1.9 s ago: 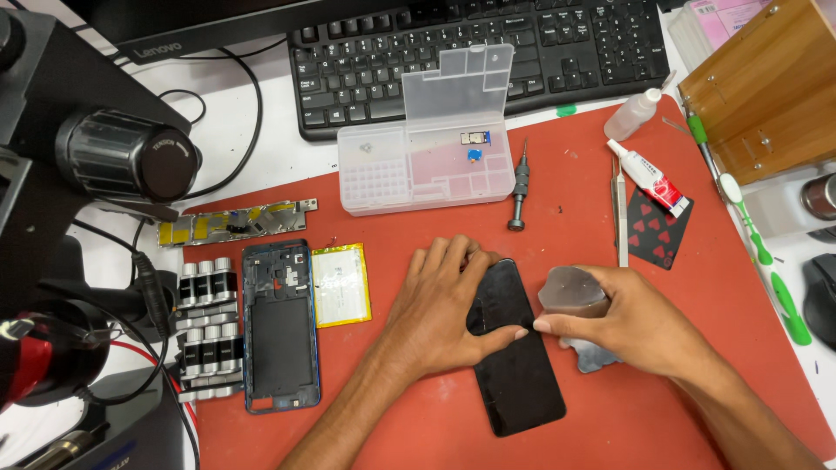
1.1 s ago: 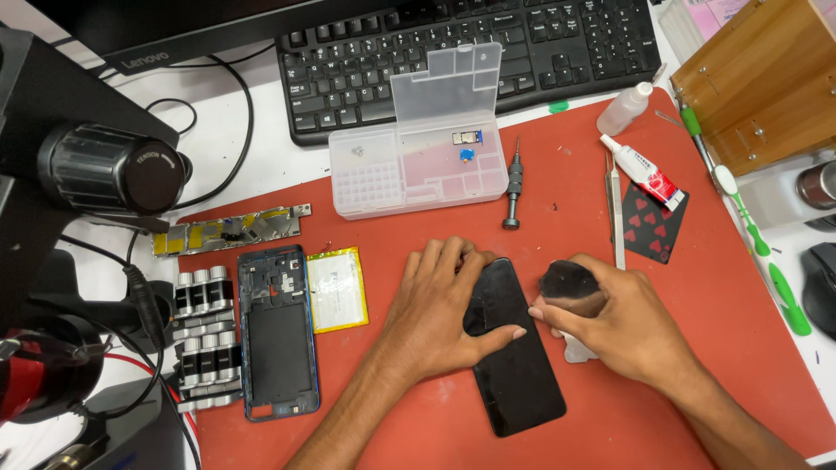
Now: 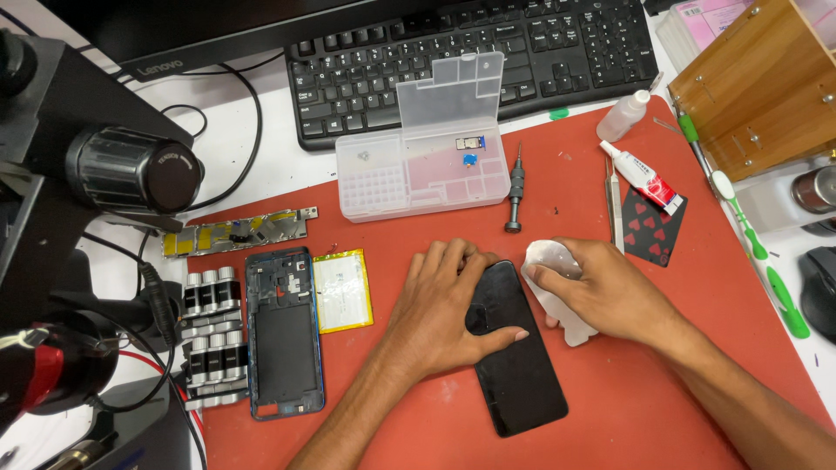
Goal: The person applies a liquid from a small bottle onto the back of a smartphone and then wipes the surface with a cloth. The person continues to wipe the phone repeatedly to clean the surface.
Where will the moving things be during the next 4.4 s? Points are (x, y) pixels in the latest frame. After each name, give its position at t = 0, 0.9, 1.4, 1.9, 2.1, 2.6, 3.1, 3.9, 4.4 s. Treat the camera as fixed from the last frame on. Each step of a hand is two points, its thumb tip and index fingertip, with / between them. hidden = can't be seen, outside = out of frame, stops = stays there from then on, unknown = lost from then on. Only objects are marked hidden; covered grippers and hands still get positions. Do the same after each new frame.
thin metal pry tool: (558, 287) (540, 278) (542, 290) (544, 292) (545, 293) (546, 290) (548, 290) (548, 298) (582, 343)
left hand: (525, 334)/(497, 269) (518, 341)/(496, 268) (517, 341)/(497, 270) (519, 340)/(498, 269) (516, 322)/(502, 273) (533, 453)/(486, 277) (531, 443)/(483, 278) stops
right hand: (529, 266)/(538, 287) (510, 280)/(518, 267) (519, 292)/(542, 303) (526, 289)/(543, 311) (528, 289)/(547, 307) (531, 283)/(556, 303) (531, 286)/(553, 303) (532, 293)/(556, 314) (552, 334)/(572, 359)

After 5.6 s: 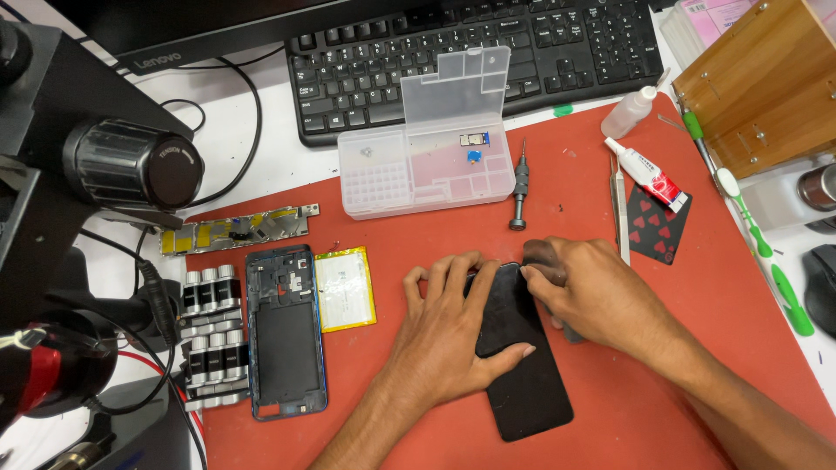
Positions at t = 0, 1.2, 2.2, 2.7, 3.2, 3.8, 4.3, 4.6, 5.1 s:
thin metal pry tool: (550, 278) (600, 342) (557, 277) (556, 277) (555, 279) (554, 281) (545, 283) (545, 288) (564, 337)
right hand: (529, 269)/(546, 289) (573, 329)/(600, 360) (525, 261)/(545, 288) (529, 261)/(543, 285) (532, 264)/(541, 287) (533, 267)/(540, 292) (530, 274)/(552, 291) (531, 281)/(539, 282) (548, 330)/(574, 351)

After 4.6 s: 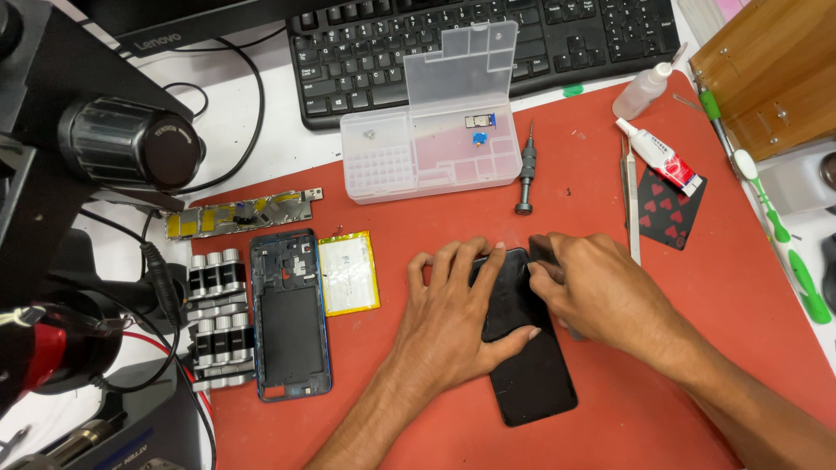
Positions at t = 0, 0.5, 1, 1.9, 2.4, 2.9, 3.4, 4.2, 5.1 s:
thin metal pry tool: (551, 274) (570, 323) (575, 327) (563, 267) (560, 268) (560, 267) (553, 273) (597, 348) (557, 273)
right hand: (538, 267)/(546, 268) (554, 317)/(580, 338) (558, 330)/(575, 344) (536, 253)/(552, 277) (539, 258)/(542, 276) (537, 255)/(544, 278) (539, 264)/(532, 243) (569, 341)/(582, 362) (537, 265)/(561, 282)

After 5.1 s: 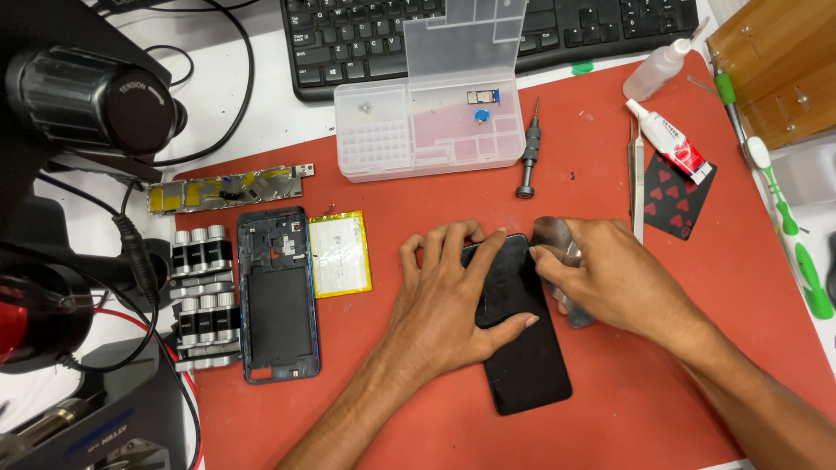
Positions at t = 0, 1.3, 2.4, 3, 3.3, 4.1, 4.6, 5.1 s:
thin metal pry tool: (559, 260) (590, 350) (561, 257) (559, 270) (575, 321) (565, 258) (560, 254) (559, 267)
right hand: (539, 251)/(562, 269) (567, 343)/(602, 375) (537, 243)/(549, 269) (544, 265)/(571, 283) (556, 317)/(582, 346) (536, 245)/(559, 272) (538, 243)/(545, 266) (544, 260)/(572, 277)

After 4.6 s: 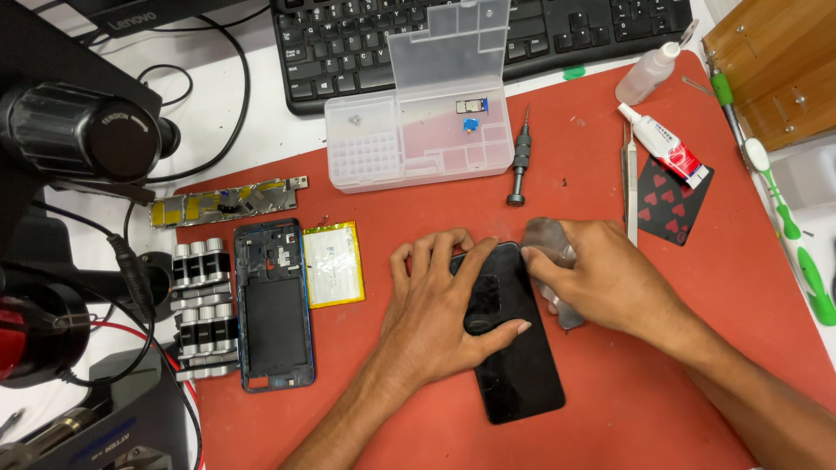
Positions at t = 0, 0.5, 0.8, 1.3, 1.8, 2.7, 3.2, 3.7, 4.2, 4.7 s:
thin metal pry tool: (551, 262) (550, 276) (566, 321) (603, 310) (606, 334) (602, 224) (547, 273) (546, 268) (532, 274) (556, 333)
right hand: (529, 251)/(537, 274) (535, 268)/(563, 286) (543, 315)/(567, 341) (574, 290)/(597, 323) (570, 349)/(580, 360) (573, 212)/(564, 197) (514, 261)/(527, 285) (520, 256)/(538, 288) (520, 266)/(544, 289) (540, 329)/(567, 355)

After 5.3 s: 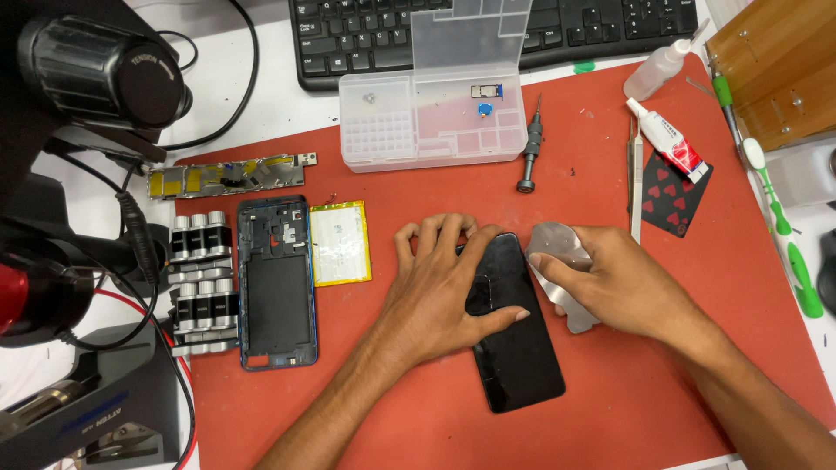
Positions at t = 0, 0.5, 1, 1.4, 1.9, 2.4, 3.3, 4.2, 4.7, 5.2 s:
thin metal pry tool: (563, 270) (554, 260) (552, 256) (544, 252) (554, 292) (590, 295) (550, 255) (565, 316) (560, 269) (551, 257)
right hand: (536, 256)/(557, 285) (527, 245)/(560, 275) (529, 240)/(551, 274) (530, 246)/(536, 264) (536, 285)/(562, 310) (564, 284)/(589, 322) (525, 239)/(545, 272) (547, 311)/(574, 337) (533, 253)/(554, 282) (524, 241)/(550, 272)

